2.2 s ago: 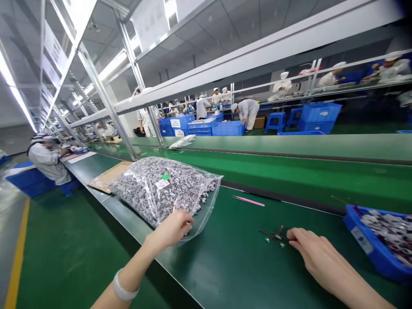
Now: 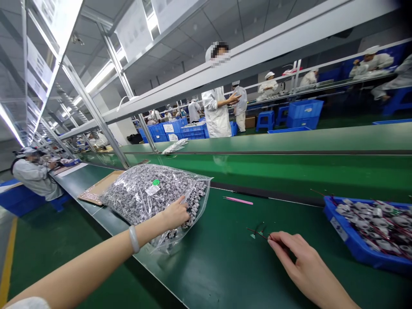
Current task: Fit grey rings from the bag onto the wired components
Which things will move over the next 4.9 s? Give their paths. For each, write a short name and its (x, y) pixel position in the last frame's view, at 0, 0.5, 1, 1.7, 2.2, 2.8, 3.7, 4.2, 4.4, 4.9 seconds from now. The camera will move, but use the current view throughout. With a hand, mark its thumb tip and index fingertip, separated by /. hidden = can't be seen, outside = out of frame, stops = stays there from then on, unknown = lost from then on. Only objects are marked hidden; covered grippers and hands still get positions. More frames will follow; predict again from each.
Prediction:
small green wired circuit board: (269, 239) (271, 242) (270, 242) (270, 240) (267, 237) (276, 232) (273, 237) (274, 239) (274, 238) (274, 236)
grey plastic ring: hidden hidden hidden hidden (242, 222) (263, 226) (267, 231) stops
left hand: (181, 218)/(183, 224) (199, 219)/(197, 212) (194, 213)/(195, 208) (196, 200)/(200, 201) (247, 225)/(244, 219) (270, 231)/(268, 224) (271, 231)/(271, 229) (276, 236)/(276, 231) (275, 237)/(276, 233) (270, 237)/(276, 232)
right hand: (269, 243)/(268, 245) (273, 241)/(276, 248) (272, 241)/(270, 243) (273, 238)/(274, 246) (273, 235)/(274, 244) (282, 232)/(280, 238) (282, 239)/(275, 242) (271, 231)/(282, 244) (271, 230)/(280, 243) (274, 234)/(278, 243)

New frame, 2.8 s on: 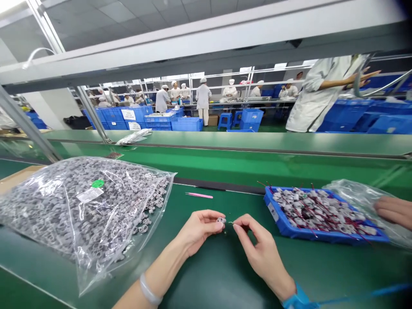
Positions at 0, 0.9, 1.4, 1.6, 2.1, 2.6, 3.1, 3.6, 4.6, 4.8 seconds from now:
small green wired circuit board: (230, 223) (227, 227) (228, 229) (228, 228) (227, 226) (225, 226) (267, 203) hidden hidden hidden
grey plastic ring: (221, 221) (224, 226) (226, 227) (226, 226) (225, 226) (224, 226) (265, 203) hidden hidden hidden
left hand: (227, 227)/(225, 217) (228, 226)/(227, 222) (231, 230)/(231, 224) (230, 230)/(231, 225) (226, 229)/(231, 223) (226, 228)/(231, 226) (222, 224)/(228, 215) (214, 215)/(222, 214) (164, 205)/(167, 200) (163, 206)/(167, 200)
right hand: (236, 225)/(234, 230) (236, 231)/(230, 235) (227, 224)/(235, 235) (227, 223)/(233, 234) (229, 227)/(232, 234) (230, 227)/(231, 236) (277, 208)/(273, 213) (316, 201)/(309, 202) (229, 232)/(228, 238) (231, 231)/(233, 237)

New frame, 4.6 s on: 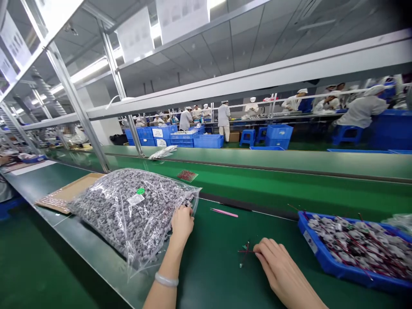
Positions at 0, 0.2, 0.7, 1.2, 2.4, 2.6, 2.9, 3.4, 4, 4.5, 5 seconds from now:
small green wired circuit board: (245, 248) (246, 245) (253, 246) (260, 248) (253, 249) (253, 249) (254, 249) (252, 249) (255, 251) (257, 249) hidden
grey plastic ring: hidden hidden hidden hidden (250, 243) (251, 245) (252, 247) (250, 247) (254, 250) (257, 248) hidden
left hand: (191, 217)/(194, 213) (190, 218)/(194, 213) (190, 209)/(192, 200) (190, 206)/(192, 202) (254, 243)/(252, 239) (254, 244)/(252, 243) (257, 245)/(252, 246) (260, 251)/(253, 249) (261, 254)/(256, 253) unknown
right hand: (258, 253)/(257, 260) (260, 252)/(263, 260) (265, 249)/(266, 257) (265, 248)/(267, 254) (261, 249)/(260, 258) (262, 251)/(259, 256) (263, 251)/(259, 255) (263, 253)/(256, 256) (260, 253)/(260, 258) (266, 255)/(262, 256) (409, 230)/(404, 239)

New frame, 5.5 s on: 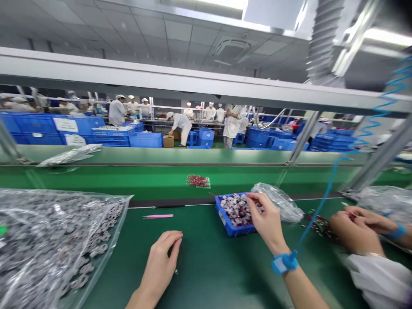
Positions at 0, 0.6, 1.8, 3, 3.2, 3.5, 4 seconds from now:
grey plastic ring: hidden hidden (176, 232) (180, 243) stops
left hand: (180, 239)/(185, 238) (139, 225)/(146, 223) (178, 229)/(180, 233) (184, 237)/(187, 237) (183, 238)/(187, 236) (182, 241)/(188, 235) (184, 245)/(187, 239)
right hand: (250, 201)/(247, 199) (185, 234)/(184, 242) (185, 237)/(187, 242) (185, 244)/(190, 248) (184, 242)/(189, 247) (183, 240)/(188, 245) (185, 244)/(188, 245)

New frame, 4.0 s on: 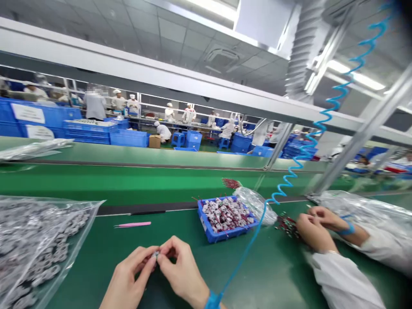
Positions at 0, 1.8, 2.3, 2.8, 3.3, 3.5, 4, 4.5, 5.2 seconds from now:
small green wired circuit board: hidden (146, 285) (148, 273) (158, 252) (162, 249) (160, 251) stops
grey plastic ring: hidden hidden hidden (152, 245) (158, 250) (156, 250) (154, 251) stops
left hand: (157, 258)/(162, 250) (77, 257)/(86, 254) unknown
right hand: (160, 256)/(162, 258) (153, 276)/(150, 285) (154, 276)/(156, 278) (167, 253)/(165, 256) (163, 247)/(166, 253) (162, 248)/(164, 258) stops

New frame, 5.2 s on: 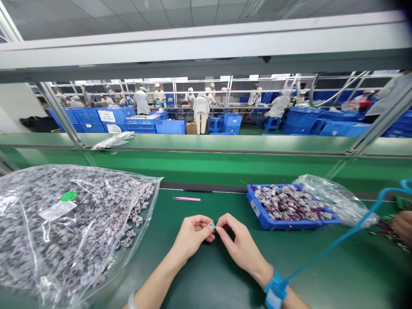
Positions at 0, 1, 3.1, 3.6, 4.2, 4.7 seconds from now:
small green wired circuit board: hidden hidden hidden (269, 272) (207, 265) (207, 265)
small green wired circuit board: hidden hidden hidden (265, 258) (219, 250) (219, 250)
small green wired circuit board: hidden hidden hidden hidden (225, 247) (223, 224)
right hand: (218, 226)/(219, 233) (225, 227)/(222, 233) (354, 245)/(359, 237) (281, 284)/(270, 254) (234, 243)/(234, 249) (225, 225)/(226, 231)

